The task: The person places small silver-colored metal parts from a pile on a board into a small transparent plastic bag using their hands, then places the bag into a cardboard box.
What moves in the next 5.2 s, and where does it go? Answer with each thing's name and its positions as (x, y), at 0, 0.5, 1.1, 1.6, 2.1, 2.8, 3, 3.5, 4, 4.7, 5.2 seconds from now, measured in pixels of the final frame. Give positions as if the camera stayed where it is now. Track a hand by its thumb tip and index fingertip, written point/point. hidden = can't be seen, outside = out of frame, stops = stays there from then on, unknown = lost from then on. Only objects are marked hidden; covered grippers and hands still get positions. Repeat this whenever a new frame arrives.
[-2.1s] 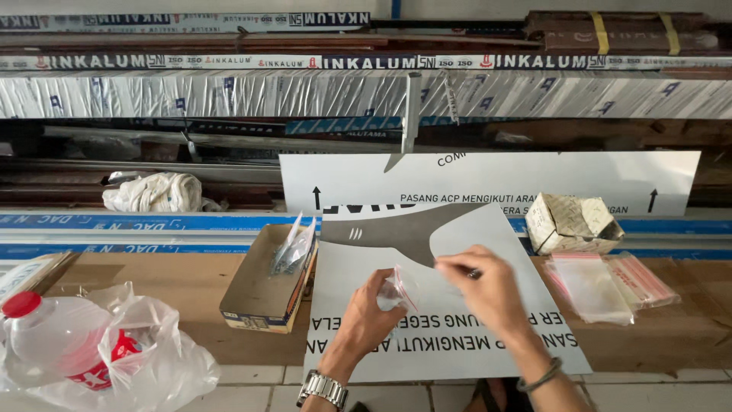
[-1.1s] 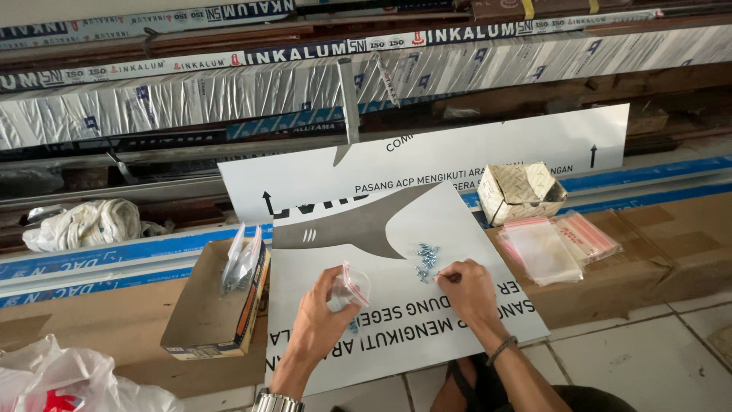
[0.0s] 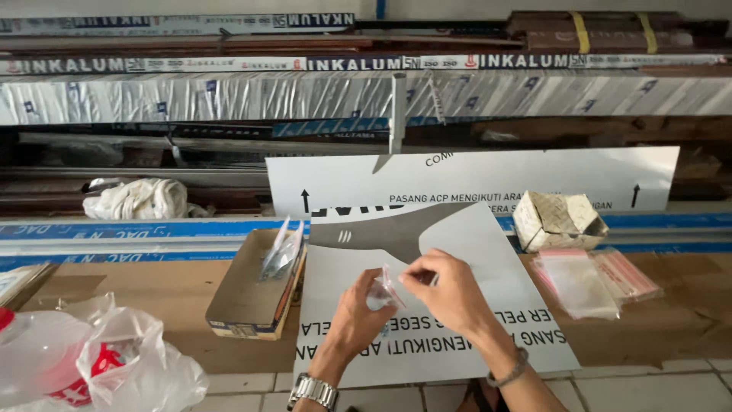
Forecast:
small clear zip bag with red seal: (384, 296) (392, 293) (407, 297) (412, 303) (416, 311) (415, 301) stops
left hand: (392, 306)/(389, 276) (408, 312)/(390, 270) (388, 280)/(391, 283) (397, 285)/(399, 289) (409, 287)/(406, 296) (396, 283)/(403, 283) (396, 279)/(398, 285) (396, 282)/(396, 287) (407, 288)/(407, 292) (408, 288)/(413, 291) (402, 284)/(410, 288)
right hand: (403, 278)/(404, 283) (412, 301)/(411, 305) (428, 284)/(429, 283) (437, 288)/(432, 292) (420, 290)/(421, 292) (416, 284)/(421, 277) (432, 286)/(435, 291) (435, 290)/(439, 293) (431, 295)/(436, 295) (437, 289)/(439, 294) (437, 283)/(439, 290)

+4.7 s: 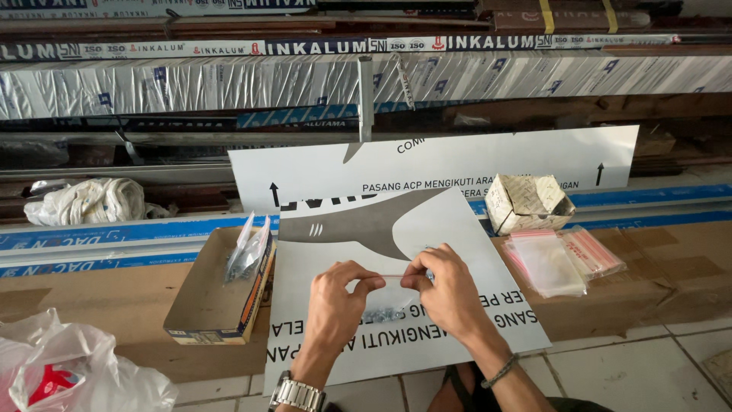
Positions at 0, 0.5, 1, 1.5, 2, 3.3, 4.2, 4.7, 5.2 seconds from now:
small clear zip bag with red seal: (390, 300) (387, 296) (386, 292) (382, 286) (322, 259) (205, 228) (237, 246) stops
left hand: (378, 280)/(384, 283) (372, 276)/(381, 279) (374, 264)/(378, 271) (379, 270)/(376, 266) (312, 245)/(315, 242) (187, 219)/(196, 223) (348, 254)/(352, 249) (376, 289)/(376, 286) (375, 291)/(374, 292)
right hand: (408, 279)/(410, 284) (409, 272)/(410, 280) (399, 270)/(405, 273) (398, 267)/(401, 268) (429, 265)/(429, 251) (490, 300)/(488, 296) (455, 281)/(455, 283) (450, 277)/(454, 281) (445, 270)/(440, 258)

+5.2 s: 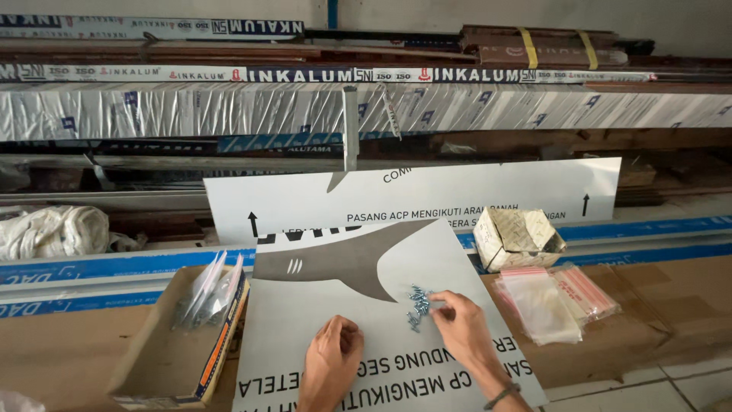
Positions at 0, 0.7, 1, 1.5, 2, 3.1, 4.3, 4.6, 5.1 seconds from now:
small clear zip bag with red seal: (540, 304) (540, 304) (540, 304) (540, 304) (540, 304) (538, 295) (392, 316) (377, 316) (389, 321)
left hand: (356, 338)/(355, 339) (358, 337)/(355, 341) (356, 339)/(355, 342) (359, 335)/(357, 341) (356, 338)/(354, 344) (357, 339)/(354, 343) (389, 316)/(394, 319) (393, 325)/(398, 326) (400, 334)/(405, 336)
right hand: (432, 313)/(427, 300) (435, 314)/(433, 313) (435, 317)/(428, 303) (432, 319)/(428, 313) (434, 323)/(427, 321) (530, 318)/(527, 322) (394, 339)/(396, 315) (394, 335)/(389, 333) (399, 344)/(400, 338)

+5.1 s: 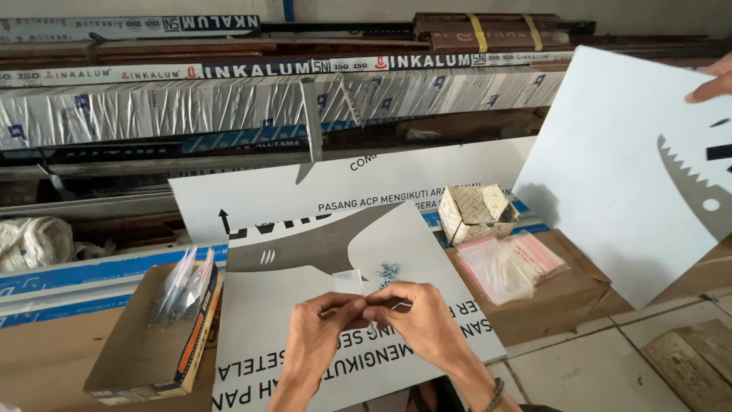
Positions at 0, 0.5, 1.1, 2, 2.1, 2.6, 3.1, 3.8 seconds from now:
small clear zip bag with red seal: (352, 292) (357, 294) (346, 298) (342, 311) (342, 311) (343, 303) (363, 324) (350, 335)
left hand: (363, 302)/(368, 305) (363, 303)/(371, 306) (356, 306)/(364, 310) (355, 317)/(350, 334) (353, 320)/(354, 332) (359, 316)/(355, 334) (364, 362)/(358, 295) (356, 346)/(350, 326)
right hand: (362, 311)/(364, 306) (368, 313)/(365, 306) (359, 314)/(357, 312) (371, 318)/(367, 323) (378, 316)/(373, 320) (369, 308)/(364, 302) (346, 344)/(360, 325) (348, 332)/(351, 331)

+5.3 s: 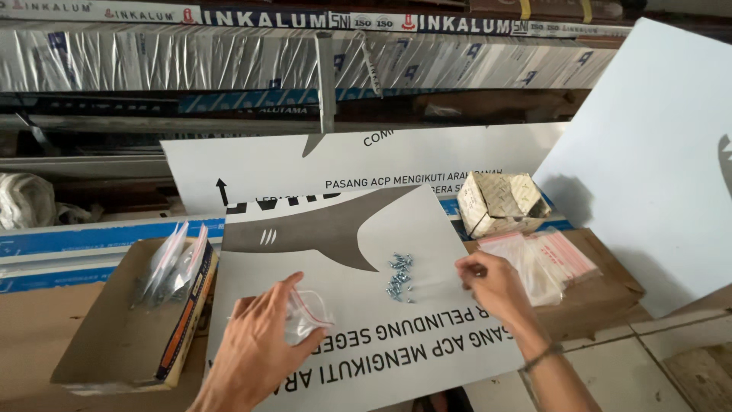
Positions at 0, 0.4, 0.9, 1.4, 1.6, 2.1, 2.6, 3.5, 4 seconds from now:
small clear zip bag with red seal: (305, 315) (315, 311) (316, 312) (321, 291) (323, 293) (314, 298) (304, 288) stops
left hand: (327, 331)/(298, 274) (334, 326)/(307, 274) (336, 328)/(310, 277) (341, 301)/(316, 261) (343, 306)/(314, 262) (333, 311)/(304, 266) (320, 303)/(292, 254) (320, 310)/(291, 259) (320, 312)/(291, 261)
right hand: (459, 274)/(454, 271) (430, 260)/(424, 246) (413, 263)/(415, 259) (419, 244)/(420, 244) (367, 249)/(369, 248) (363, 256)/(358, 251) (418, 265)/(415, 261) (331, 243)/(328, 249) (369, 254)/(365, 248)

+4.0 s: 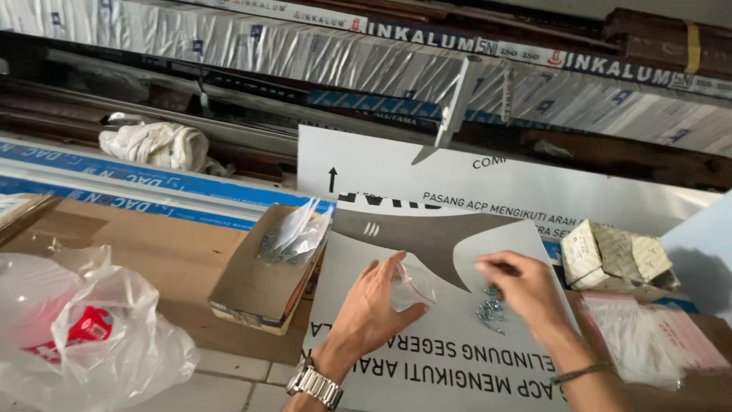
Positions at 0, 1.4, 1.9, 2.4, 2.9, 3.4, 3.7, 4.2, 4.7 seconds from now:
small clear zip bag with red seal: (412, 286) (415, 287) (420, 265) (420, 256) (427, 257) (423, 260) stops
left hand: (427, 308)/(405, 255) (434, 304)/(412, 254) (435, 288)/(415, 245) (439, 274)/(414, 235) (443, 278)/(424, 237) (441, 281)/(418, 242) (442, 287)/(420, 239) (441, 282)/(419, 236) (440, 288)/(420, 239)
right hand: (479, 269)/(474, 263) (498, 289)/(496, 292) (506, 289)/(504, 288) (508, 284)/(506, 279) (450, 241)/(444, 233) (522, 272)/(520, 271) (521, 285)/(520, 282) (461, 254)/(455, 248) (506, 292)/(503, 286)

